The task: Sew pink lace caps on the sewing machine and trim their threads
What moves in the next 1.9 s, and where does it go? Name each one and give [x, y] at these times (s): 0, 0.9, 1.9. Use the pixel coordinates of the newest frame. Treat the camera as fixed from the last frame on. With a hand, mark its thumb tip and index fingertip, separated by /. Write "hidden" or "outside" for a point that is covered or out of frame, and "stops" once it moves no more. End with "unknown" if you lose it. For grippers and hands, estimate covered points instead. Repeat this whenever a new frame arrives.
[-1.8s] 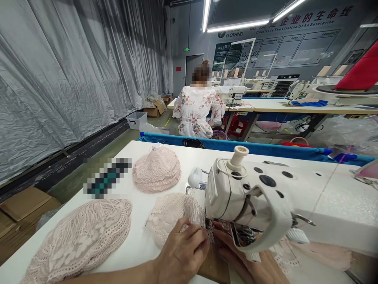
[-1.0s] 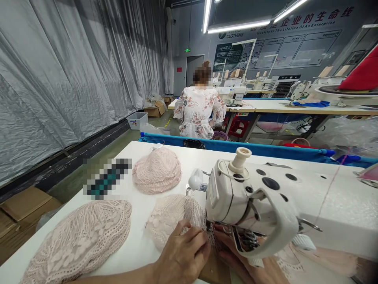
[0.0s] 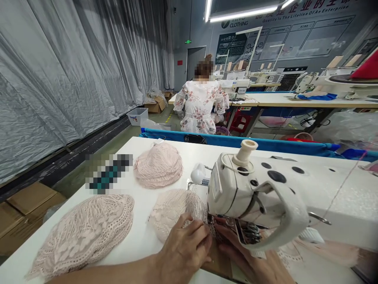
right hand: [229, 242]/[224, 241] [228, 241]/[221, 231] [225, 243]/[216, 230]

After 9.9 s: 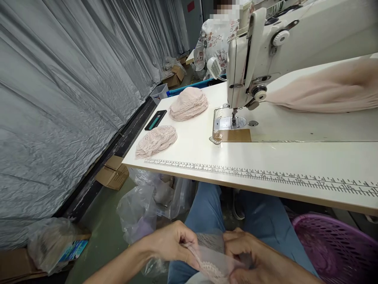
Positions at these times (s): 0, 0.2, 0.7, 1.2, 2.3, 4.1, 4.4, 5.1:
pink lace cap with sheer mesh lining: [211, 260] [214, 266] [216, 268] [209, 255] [194, 233] [194, 240] [202, 242] [204, 243]
left hand: [204, 276]/[200, 265] outside/[212, 266] [206, 268]/[205, 264] [199, 256]/[196, 253] [172, 229]/[171, 235] [197, 233]/[187, 238] [204, 248]/[196, 243] [204, 230]/[201, 240]
right hand: [225, 283]/[238, 278] [227, 278]/[231, 277] outside/[233, 278] [224, 265]/[223, 264] [225, 228]/[217, 225] unknown

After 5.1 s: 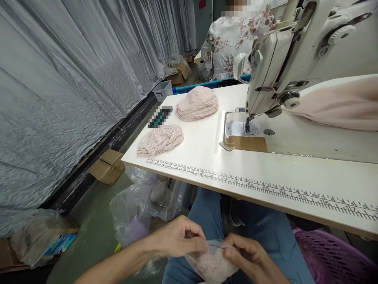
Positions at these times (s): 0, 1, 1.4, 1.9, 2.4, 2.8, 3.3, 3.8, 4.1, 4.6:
pink lace cap with sheer mesh lining: [213, 262] [222, 273] [220, 283] [220, 281] [221, 278] [218, 272] [221, 269] [219, 268] [221, 270] [224, 276]
left hand: [216, 250]/[207, 257] [211, 269]/[211, 273] [199, 281]/[211, 283] outside/[210, 279] outside/[219, 281] [203, 274]/[210, 271] [212, 277]/[214, 269] [211, 275]/[209, 269] [214, 277]/[212, 271] [218, 283]/[218, 278]
right hand: [223, 248]/[229, 266] [234, 260]/[240, 279] [231, 271]/outside [232, 263]/outside [230, 262]/[233, 283] [230, 271]/outside [224, 270]/[238, 283] [230, 271]/[235, 283] [232, 268]/outside [234, 273]/outside

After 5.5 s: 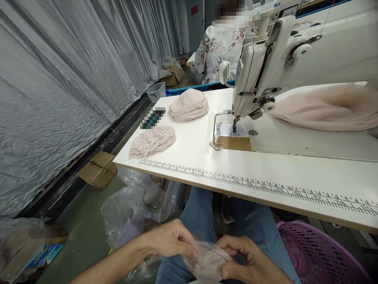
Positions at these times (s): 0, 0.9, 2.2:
left hand: [202, 259]/[202, 258] [202, 265]/[208, 265] [184, 279]/[202, 269]
right hand: [216, 271]/[220, 270] [220, 251]/[220, 267] [217, 242]/[223, 261]

